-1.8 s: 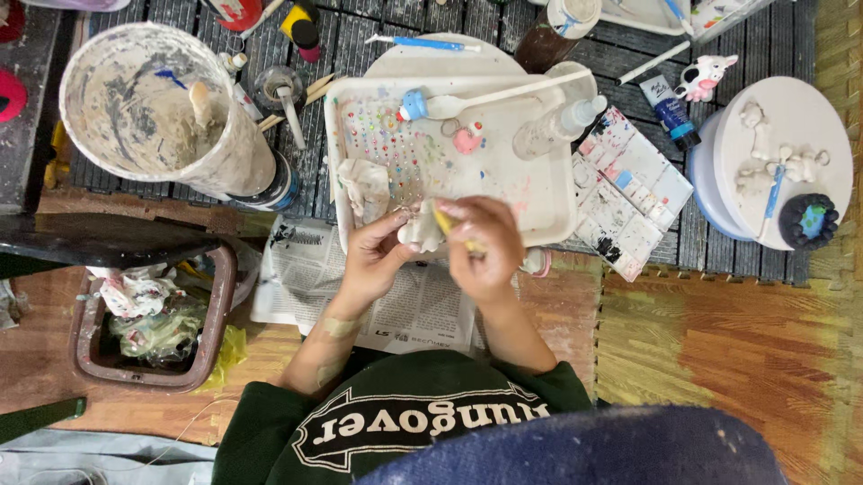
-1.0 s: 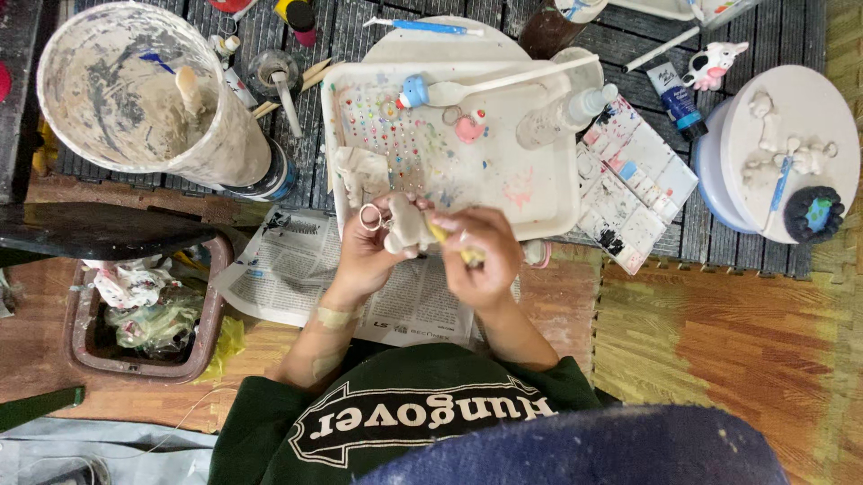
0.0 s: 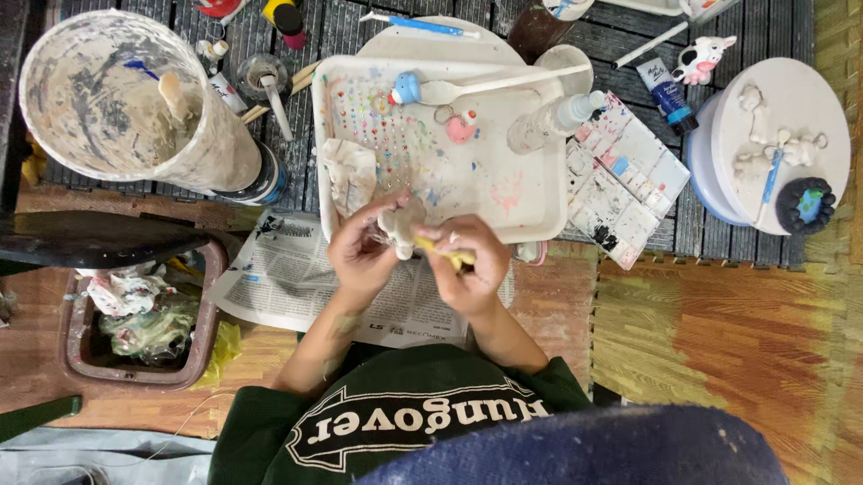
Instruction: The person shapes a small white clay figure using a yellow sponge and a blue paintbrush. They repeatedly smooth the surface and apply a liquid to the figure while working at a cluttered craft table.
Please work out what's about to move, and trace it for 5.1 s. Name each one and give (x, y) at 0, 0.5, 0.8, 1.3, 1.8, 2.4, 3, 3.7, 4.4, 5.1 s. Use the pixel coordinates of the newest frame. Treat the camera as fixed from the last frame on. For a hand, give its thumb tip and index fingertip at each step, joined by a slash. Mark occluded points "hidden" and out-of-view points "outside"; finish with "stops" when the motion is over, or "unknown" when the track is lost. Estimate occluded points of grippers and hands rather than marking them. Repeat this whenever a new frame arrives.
white clay bear figure with keyring: (401, 225) (413, 228) (407, 223) (378, 204) (374, 214) (382, 228) (404, 246) (419, 221) (407, 217) (398, 202)
yellow sponge tool: (444, 251) (459, 223) (468, 235) (442, 222) (423, 250) (411, 221) (402, 242) (418, 238) (464, 221) (443, 240)
left hand: (414, 244)/(390, 204) (420, 244)/(409, 208) (416, 239)/(398, 199) (389, 223)/(369, 173) (397, 235)/(367, 187) (371, 244)/(384, 190) (402, 251)/(413, 207) (422, 236)/(421, 192) (411, 227)/(405, 185) (406, 208)/(402, 170)
right hand: (433, 237)/(448, 237) (444, 223)/(455, 220) (464, 225)/(476, 223) (424, 217)/(447, 220) (406, 234)/(429, 240) (391, 221)/(406, 216) (399, 238)/(413, 243) (412, 237)/(428, 241) (442, 221)/(458, 220) (430, 234)/(445, 232)

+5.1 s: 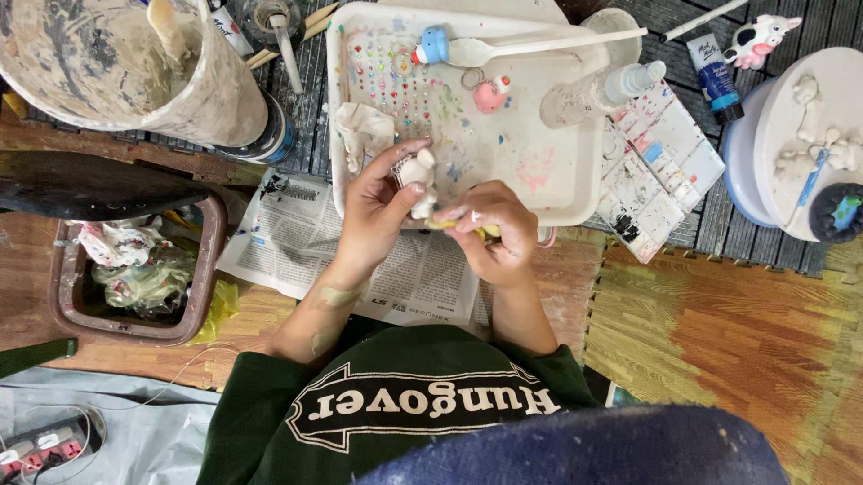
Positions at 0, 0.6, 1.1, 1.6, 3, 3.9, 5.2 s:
white clay bear figure with keyring: (417, 181) (421, 184) (425, 184) (431, 170) (420, 177) stops
yellow sponge tool: (464, 226) (452, 213) (460, 232) (493, 203) (473, 203) (490, 201) (476, 203)
left hand: (425, 188)/(424, 145) (434, 197)/(426, 149) (435, 194)/(427, 152) (435, 190)/(418, 144) (434, 192)/(410, 172) stops
right hand: (449, 218)/(467, 219) (448, 207)/(465, 215) (462, 224)/(475, 234) (473, 191)/(495, 192) (460, 187)/(473, 195) (468, 188)/(485, 193) (463, 188)/(477, 195)

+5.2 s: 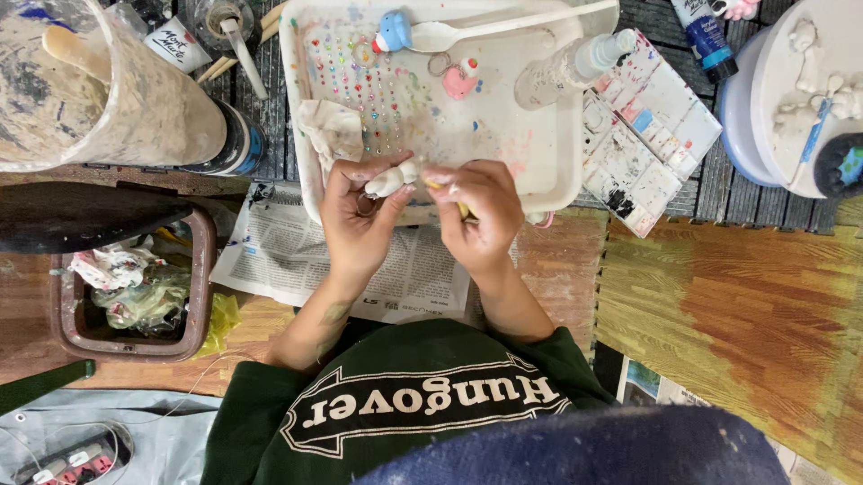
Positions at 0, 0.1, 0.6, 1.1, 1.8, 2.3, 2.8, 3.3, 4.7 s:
yellow sponge tool: (449, 197) (446, 201) (439, 191) (465, 197) (467, 196) (457, 196) (454, 194) (462, 206) hidden
left hand: (407, 189)/(381, 173) (406, 189)/(380, 171) (408, 192)/(386, 170) (405, 190)/(381, 162) (407, 191)/(387, 156) (409, 193)/(389, 153) (412, 193)/(394, 155) (408, 189)/(390, 149) (400, 178)/(404, 154)
right hand: (435, 183)/(448, 189) (436, 185)/(449, 192) (437, 185)/(444, 196) (448, 184)/(467, 196) (445, 184)/(463, 191) (440, 185)/(453, 191) (441, 181)/(451, 185) (444, 193)/(459, 196) (450, 192)/(446, 196)

